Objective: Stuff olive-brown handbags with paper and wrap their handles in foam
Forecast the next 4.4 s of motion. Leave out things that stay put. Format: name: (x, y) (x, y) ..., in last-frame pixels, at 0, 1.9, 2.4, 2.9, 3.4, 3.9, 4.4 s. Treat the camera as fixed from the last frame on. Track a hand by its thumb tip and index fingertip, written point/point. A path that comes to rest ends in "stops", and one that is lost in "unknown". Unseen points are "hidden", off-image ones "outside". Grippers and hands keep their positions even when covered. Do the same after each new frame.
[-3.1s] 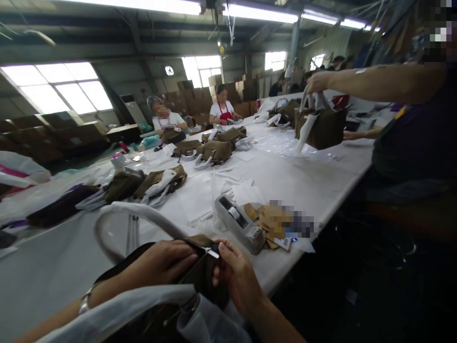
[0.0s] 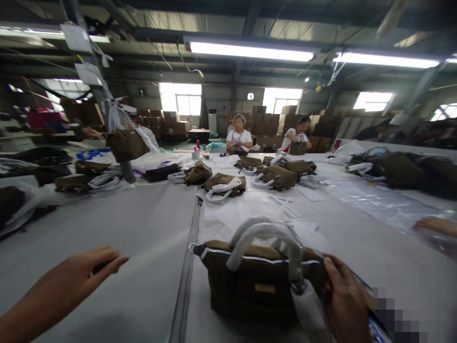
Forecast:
olive-brown handbag with wrapped handles: (261, 284) hidden hidden (237, 245) (242, 261) (233, 263) (233, 268)
white serrated paper strip: hidden hidden hidden (282, 245) (252, 233) (227, 218) (235, 225)
right hand: (320, 256)/(318, 253) (271, 248)/(265, 242) (265, 268)/(261, 261) (289, 262)/(282, 265) (241, 238)/(235, 255) (261, 246)/(253, 239) (242, 231)/(238, 238)

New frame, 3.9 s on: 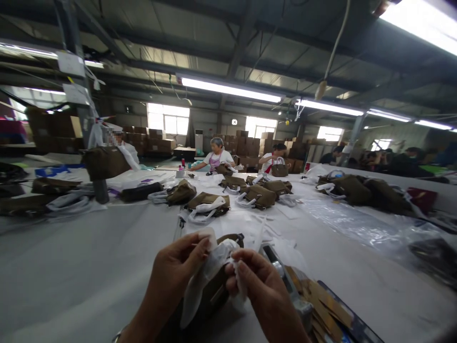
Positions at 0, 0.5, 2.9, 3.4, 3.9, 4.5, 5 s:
olive-brown handbag with wrapped handles: (213, 286) (212, 290) hidden hidden (182, 306) (179, 342) (186, 323)
white serrated paper strip: (208, 240) (215, 246) hidden (220, 302) stops
brown cardboard tag: hidden hidden (312, 295) (338, 312) outside outside outside
right hand: (238, 264)/(232, 258) (222, 250)/(218, 259) (324, 301)/(315, 288) (340, 285)/(329, 280) (290, 334)/(281, 339) outside (187, 309)/(175, 301)

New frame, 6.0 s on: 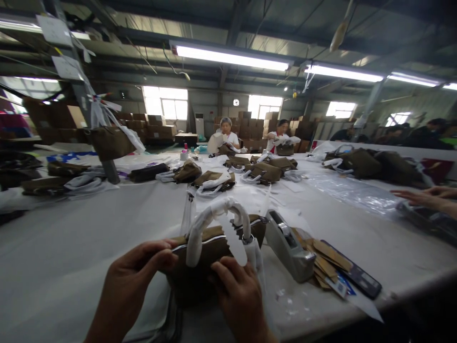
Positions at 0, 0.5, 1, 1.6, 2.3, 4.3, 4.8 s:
olive-brown handbag with wrapped handles: (211, 262) (207, 261) (208, 257) (206, 255) (207, 253) (214, 272) (232, 242)
left hand: (172, 251)/(168, 253) (185, 260)/(187, 257) (196, 265)/(202, 264) (203, 274)/(207, 279) (202, 277)/(207, 284) unknown
right hand: (218, 273)/(214, 267) (213, 274)/(210, 270) (218, 266)/(212, 272) (213, 269)/(219, 259) (212, 273)/(212, 270) (238, 251)/(233, 237) unknown

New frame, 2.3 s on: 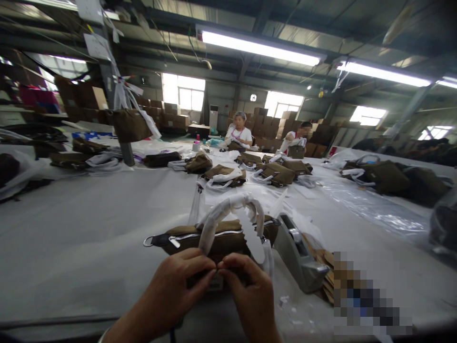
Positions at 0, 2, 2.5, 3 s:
olive-brown handbag with wrapped handles: (218, 248) (220, 267) (245, 241) (314, 184)
right hand: (222, 269)/(222, 266) (248, 251)/(242, 235) unknown

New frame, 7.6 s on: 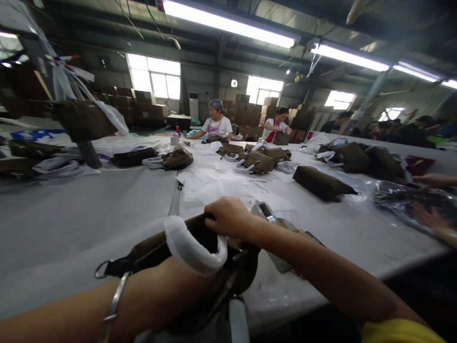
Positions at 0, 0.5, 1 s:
olive-brown handbag with wrapped handles: (200, 272) (201, 276) (198, 286)

